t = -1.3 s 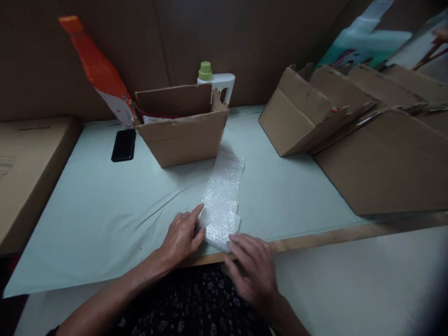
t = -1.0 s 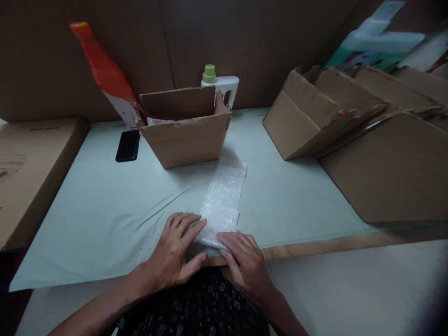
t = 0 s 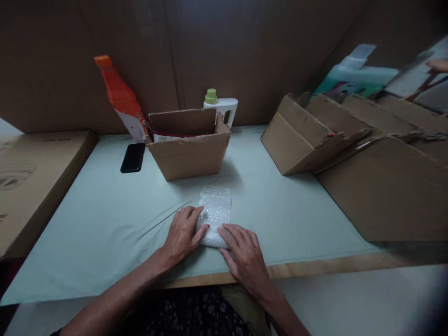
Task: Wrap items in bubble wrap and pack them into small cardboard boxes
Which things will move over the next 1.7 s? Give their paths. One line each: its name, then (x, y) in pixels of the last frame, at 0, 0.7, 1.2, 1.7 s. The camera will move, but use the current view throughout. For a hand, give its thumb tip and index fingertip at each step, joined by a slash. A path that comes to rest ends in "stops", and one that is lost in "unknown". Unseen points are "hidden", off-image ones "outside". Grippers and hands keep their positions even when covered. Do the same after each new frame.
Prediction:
long bubble wrap strip: (215, 224) (206, 250) (202, 231) hidden
left hand: (203, 224)/(204, 209) (196, 244)/(201, 231) (201, 239)/(197, 223) (165, 163)/(162, 131)
right hand: (223, 245)/(217, 230) (225, 236)/(225, 222) (204, 253)/(205, 237) unknown

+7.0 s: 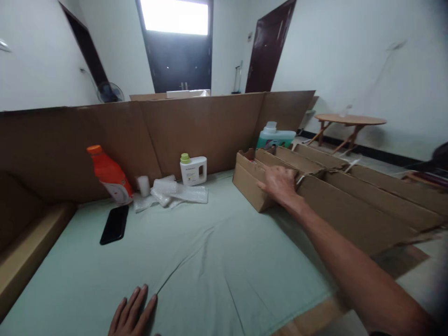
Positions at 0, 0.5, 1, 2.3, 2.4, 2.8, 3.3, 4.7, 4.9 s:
small cardboard box with red snack bag: (258, 182) (177, 272) (177, 249) (176, 220) (177, 222) (171, 225) (163, 219) (157, 215) (157, 210)
small folded bubble wrap piece: (167, 188) (167, 188) (167, 188) (167, 179) (183, 167) (224, 245) stops
large bubble wrap sheet: (190, 194) (190, 194) (190, 194) (190, 194) (190, 194) (190, 194) (190, 194) (190, 194) (203, 194)
right hand: (255, 181)/(257, 171) (231, 255)/(223, 252) (211, 262)/(206, 234) (169, 176)/(171, 178) (189, 171)/(189, 175) (236, 213)/(234, 205) (215, 228)/(206, 217) (199, 223)/(190, 211) (198, 208)/(193, 198)

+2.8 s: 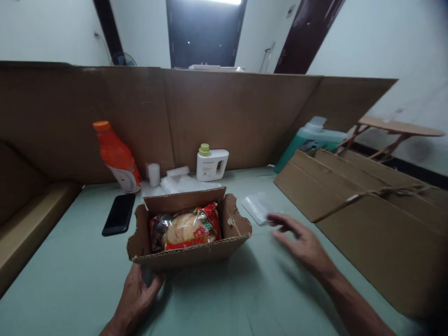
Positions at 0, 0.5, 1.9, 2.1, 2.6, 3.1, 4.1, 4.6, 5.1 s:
small cardboard box with red snack bag: (188, 233) (180, 226) (171, 218) (172, 212) (172, 208) (189, 202) stops
large bubble wrap sheet: (199, 186) (199, 186) (199, 186) (220, 194) (249, 216) (252, 216) (261, 238) outside outside
left hand: (160, 267)/(155, 258) (166, 261)/(155, 255) (151, 252)/(144, 244) (154, 256)/(145, 242) (157, 245)/(148, 234) (165, 236)/(161, 217) outside/(182, 312) (193, 329)/(186, 290) outside/(185, 313)
right hand: (269, 230)/(265, 217) (237, 241)/(226, 225) (218, 231)/(208, 214) (215, 211)/(210, 198) (259, 230)/(253, 218) (241, 240)/(233, 223) (268, 249)/(259, 243) outside/(237, 307) outside

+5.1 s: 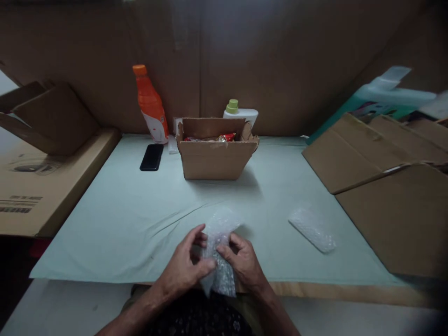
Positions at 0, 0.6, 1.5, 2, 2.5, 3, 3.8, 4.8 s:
large bubble wrap sheet: (221, 250) (210, 224) (221, 229) (223, 227) (225, 229) (222, 238) (217, 222) (218, 217)
left hand: (211, 251)/(202, 223) (184, 220)/(180, 202) (193, 222)/(197, 203) (190, 217)/(192, 212) (193, 243)/(202, 245) (212, 269)/(221, 269) (202, 234)/(206, 219) (204, 220)/(200, 207)
right hand: (215, 245)/(219, 250) (238, 227)/(242, 217) (229, 244)/(234, 217) (243, 232)/(244, 223) (252, 214)/(245, 195) (235, 206)/(222, 198) (231, 240)/(228, 225) (224, 226)/(219, 217)

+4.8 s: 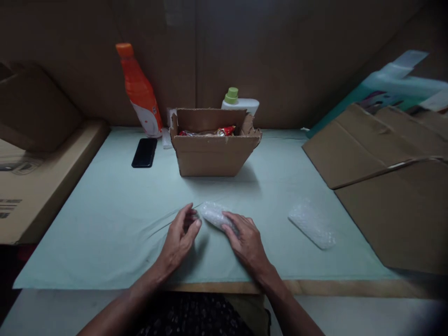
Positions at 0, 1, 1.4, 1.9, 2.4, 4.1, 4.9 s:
small cardboard box with red snack bag: (213, 144) (217, 142) (220, 141) (217, 136) (227, 145) (212, 202) (227, 190)
large bubble wrap sheet: (217, 217) (273, 182) (243, 141) (239, 148) hidden (184, 208) (189, 182)
left hand: (202, 221)/(198, 206) (186, 153)/(194, 142) (185, 160)/(196, 157) (186, 156)/(194, 142) (199, 166)/(186, 141) (180, 238)/(156, 206) (194, 233)/(176, 198)
right hand: (223, 226)/(218, 217) (286, 188)/(289, 174) (250, 138)/(248, 138) (244, 143)/(241, 141) (242, 162)/(247, 160) (244, 199)/(242, 184) (248, 216)/(258, 193)

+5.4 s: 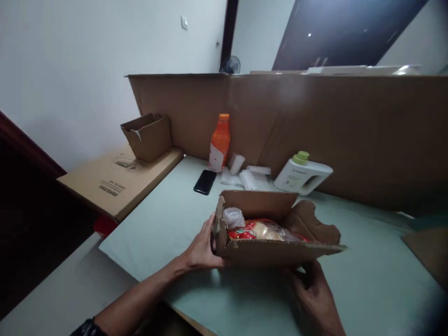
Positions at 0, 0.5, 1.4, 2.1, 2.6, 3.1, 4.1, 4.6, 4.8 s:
small cardboard box with red snack bag: (270, 233) (174, 145) (167, 143) stops
large bubble wrap sheet: (233, 218) (159, 146) hidden hidden hidden hidden hidden hidden hidden
cardboard box with white carton: outside outside outside outside hidden outside (311, 223) (310, 220) (310, 219)
right hand: (286, 263)/(292, 252) (219, 219)/(225, 202) (219, 228)/(218, 215) (222, 278)/(221, 266) unknown

